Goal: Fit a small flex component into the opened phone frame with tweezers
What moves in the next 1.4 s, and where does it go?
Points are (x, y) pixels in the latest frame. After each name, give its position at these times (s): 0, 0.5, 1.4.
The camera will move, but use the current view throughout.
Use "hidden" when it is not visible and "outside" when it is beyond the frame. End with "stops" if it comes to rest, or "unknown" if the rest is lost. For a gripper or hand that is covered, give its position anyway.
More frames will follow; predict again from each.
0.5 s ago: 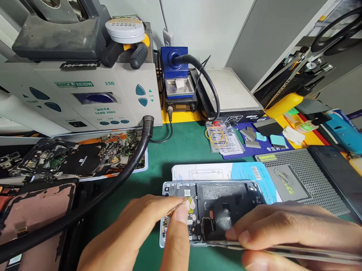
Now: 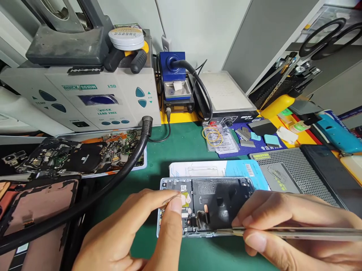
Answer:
opened light-blue phone frame: hidden (216, 215) (253, 212)

